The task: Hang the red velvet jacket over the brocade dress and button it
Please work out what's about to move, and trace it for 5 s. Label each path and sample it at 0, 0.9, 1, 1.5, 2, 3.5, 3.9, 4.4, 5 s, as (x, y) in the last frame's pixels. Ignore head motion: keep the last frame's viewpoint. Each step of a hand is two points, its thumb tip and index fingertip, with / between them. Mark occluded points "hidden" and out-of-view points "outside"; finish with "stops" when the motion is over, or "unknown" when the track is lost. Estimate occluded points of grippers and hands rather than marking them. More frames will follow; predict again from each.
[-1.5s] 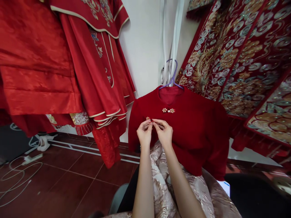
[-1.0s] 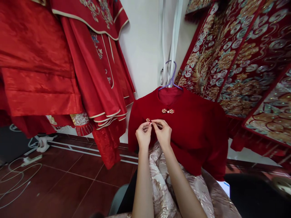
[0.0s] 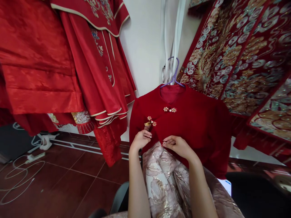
left hand: (149, 140)/(151, 136) (156, 139)/(154, 136) (157, 138)/(154, 136) (156, 138)/(154, 136) (151, 136)/(150, 133) (157, 138)/(154, 136) (157, 139)/(154, 137) (158, 140)/(154, 137) (159, 142)/(154, 138)
right hand: (164, 145)/(164, 142) (158, 135)/(158, 134) (158, 135)/(157, 134) (157, 135)/(157, 134) (163, 133)/(163, 131) (161, 137)/(158, 135) (159, 137)/(157, 136) stops

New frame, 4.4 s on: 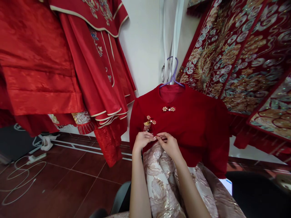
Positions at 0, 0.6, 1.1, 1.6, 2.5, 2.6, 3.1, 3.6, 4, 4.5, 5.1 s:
red velvet jacket: (181, 124) (180, 124) (181, 124) (181, 125) (181, 125) (182, 124) (187, 124) (190, 124) (191, 123) (187, 126) (182, 107)
left hand: (158, 139)/(154, 137) (159, 142)/(154, 138) (150, 124)/(151, 125) (151, 122)/(152, 121) (145, 119)/(152, 119) (148, 119)/(157, 119) (170, 111)/(170, 109) (172, 112)/(171, 111) (174, 110)/(174, 112) (149, 102)/(153, 93) (136, 99)/(136, 95)
right hand: (159, 137)/(157, 136) (159, 138)/(158, 135) (162, 141)/(160, 139) (163, 145)/(160, 144) (163, 146)/(160, 145) (165, 148)/(162, 146) (181, 154)/(177, 154) (184, 149)/(178, 146) (194, 132)/(189, 127) (181, 110)/(195, 88) (227, 102)/(220, 97)

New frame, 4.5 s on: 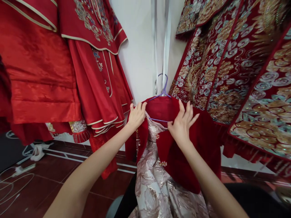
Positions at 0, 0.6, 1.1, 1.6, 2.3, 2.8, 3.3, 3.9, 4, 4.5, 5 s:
red velvet jacket: (175, 134) (172, 117) (167, 116) (134, 145) (133, 158) stops
pink brocade dress: (161, 182) (161, 182) (161, 182) (161, 182) (165, 175) (170, 184) (170, 183) (168, 186) (167, 187) (168, 189) (165, 188)
left hand: (143, 111)/(147, 103) (131, 108)/(132, 105) (133, 114)/(131, 114) (134, 137)/(134, 135) (139, 107)/(139, 112) (133, 109)/(133, 113) (140, 131)/(138, 132) (157, 128)/(154, 128) (157, 128)/(153, 128) (156, 129)/(153, 130) (157, 130)/(155, 130)
right hand: (172, 119)/(182, 101) (212, 113)/(207, 108) (205, 104)/(206, 102) (201, 140)/(200, 132) (195, 108)/(194, 112) (201, 109)/(198, 108) (204, 132)/(204, 131) (211, 122)/(212, 125) (210, 124)/(211, 127) (215, 116)/(214, 120) (182, 107)/(180, 109)

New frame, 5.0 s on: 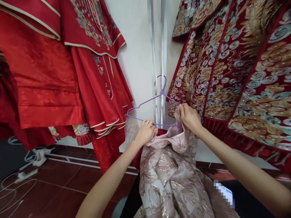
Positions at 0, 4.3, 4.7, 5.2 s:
red velvet jacket: (136, 160) (167, 120) (168, 115) (171, 114)
pink brocade dress: (168, 177) (171, 187) stops
left hand: (158, 129)/(156, 129) (138, 115)/(138, 112) (131, 110)/(132, 108) (133, 114)/(132, 110)

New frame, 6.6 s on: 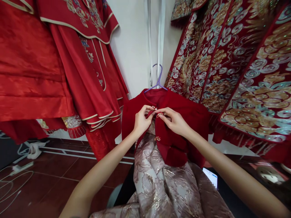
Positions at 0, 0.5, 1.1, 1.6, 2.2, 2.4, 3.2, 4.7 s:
red velvet jacket: (171, 128) (169, 127) (168, 126) (168, 127) (169, 127) (169, 127) (166, 127) (166, 125)
left hand: (154, 113)/(153, 110) (153, 114)/(152, 109) (154, 114)/(155, 110) (156, 116)/(151, 112) (150, 117)/(149, 108) (148, 116)/(149, 113) (153, 115)/(154, 113) (156, 115)/(156, 112)
right hand: (161, 116)/(157, 113) (161, 112)/(161, 110) (160, 111)/(159, 108) (163, 113)/(161, 112) (165, 113)/(162, 112) (164, 113)/(161, 111) (159, 111)/(156, 109) (164, 111)/(166, 109)

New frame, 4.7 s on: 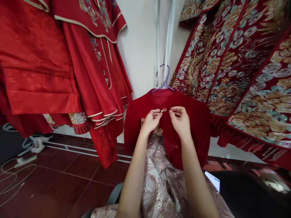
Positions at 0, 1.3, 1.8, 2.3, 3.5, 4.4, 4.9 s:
left hand: (160, 115)/(161, 112) (153, 126)/(153, 130) (151, 129)/(144, 121) (149, 128)/(144, 121) (146, 124)/(145, 121) (144, 123)/(143, 121) (144, 123)/(144, 121)
right hand: (169, 111)/(171, 110) (155, 130)/(153, 128) (151, 131)/(157, 130) (151, 130)/(155, 128) (149, 123)/(147, 120) (147, 122)/(145, 120) (147, 121)/(145, 119)

